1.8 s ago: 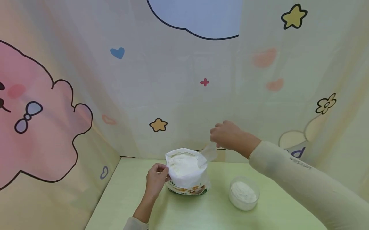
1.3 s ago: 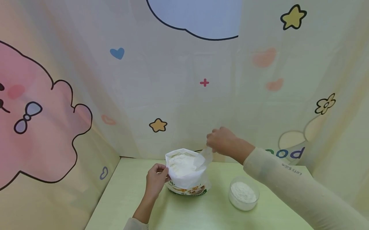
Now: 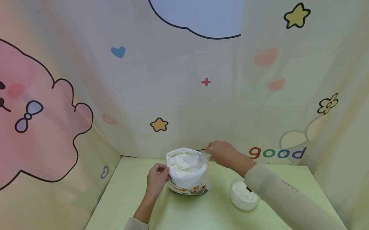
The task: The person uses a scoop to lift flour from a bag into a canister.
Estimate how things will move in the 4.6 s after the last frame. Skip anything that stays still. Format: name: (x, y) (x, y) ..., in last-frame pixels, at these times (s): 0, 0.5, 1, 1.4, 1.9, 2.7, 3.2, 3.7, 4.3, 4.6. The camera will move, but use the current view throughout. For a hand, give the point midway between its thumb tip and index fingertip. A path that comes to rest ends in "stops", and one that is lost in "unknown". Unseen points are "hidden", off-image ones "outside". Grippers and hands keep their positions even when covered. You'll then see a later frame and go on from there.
clear plastic scoop: (197, 160) (194, 161) (189, 160) (188, 160) (190, 160) (198, 159) (200, 160) (210, 160) (224, 165) (234, 169)
right hand: (209, 154) (206, 157) (201, 158) (201, 158) (204, 157) (214, 159) (218, 159) (227, 160) (243, 167) (251, 171)

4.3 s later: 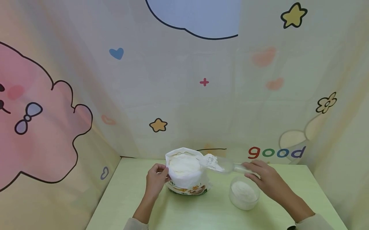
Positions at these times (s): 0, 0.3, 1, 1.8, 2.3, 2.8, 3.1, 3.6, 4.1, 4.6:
clear plastic scoop: (223, 165) (232, 168) (253, 179) (258, 185) (257, 184) (256, 185) (256, 184) (256, 184) (260, 183) (262, 181)
right hand: (242, 166) (250, 171) (270, 181) (272, 181) (270, 178) (268, 177) (268, 176) (267, 174) (272, 172) (274, 169)

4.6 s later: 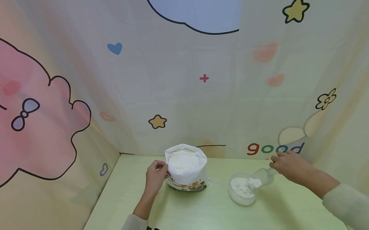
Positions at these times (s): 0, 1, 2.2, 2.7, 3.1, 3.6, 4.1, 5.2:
clear plastic scoop: (261, 178) (259, 176) (255, 171) (235, 158) (218, 151) (210, 150) (209, 150) (201, 155)
right hand: (273, 165) (275, 168) (268, 173) (251, 159) (236, 151) (227, 145) (224, 143) (213, 146)

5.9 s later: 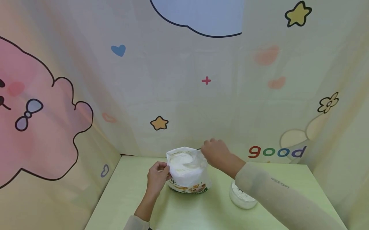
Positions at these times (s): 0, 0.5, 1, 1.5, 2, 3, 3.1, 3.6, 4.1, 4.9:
clear plastic scoop: (197, 160) (193, 159) (192, 159) (194, 158) (196, 157) (206, 157) (209, 158) (226, 163) (246, 168) (261, 181)
right hand: (209, 152) (205, 153) (202, 154) (207, 154) (212, 157) (225, 159) (227, 160) (245, 165) (264, 173) (277, 180)

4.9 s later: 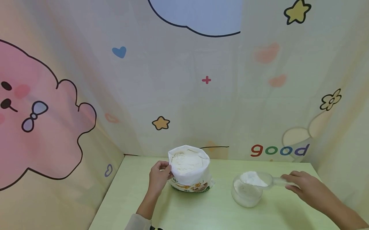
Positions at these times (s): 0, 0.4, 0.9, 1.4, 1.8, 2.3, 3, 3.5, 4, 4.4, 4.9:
clear plastic scoop: (262, 180) (263, 182) (262, 182) (260, 181) (259, 180) (261, 176) (261, 174) (259, 174) (254, 175) (244, 169) (227, 155)
right hand: (279, 178) (277, 178) (275, 176) (273, 172) (272, 171) (273, 167) (275, 168) (273, 171) (270, 177) (261, 171) (247, 156)

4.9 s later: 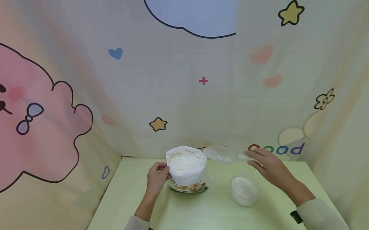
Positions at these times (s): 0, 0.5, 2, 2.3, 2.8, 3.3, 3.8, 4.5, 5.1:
clear plastic scoop: (224, 155) (215, 152) (205, 156) (202, 158) (199, 160) (193, 161) (193, 160) (196, 159) (197, 157)
right hand: (244, 155) (233, 147) (214, 143) (211, 145) (206, 150) (201, 154) (202, 153) (211, 152) (216, 156)

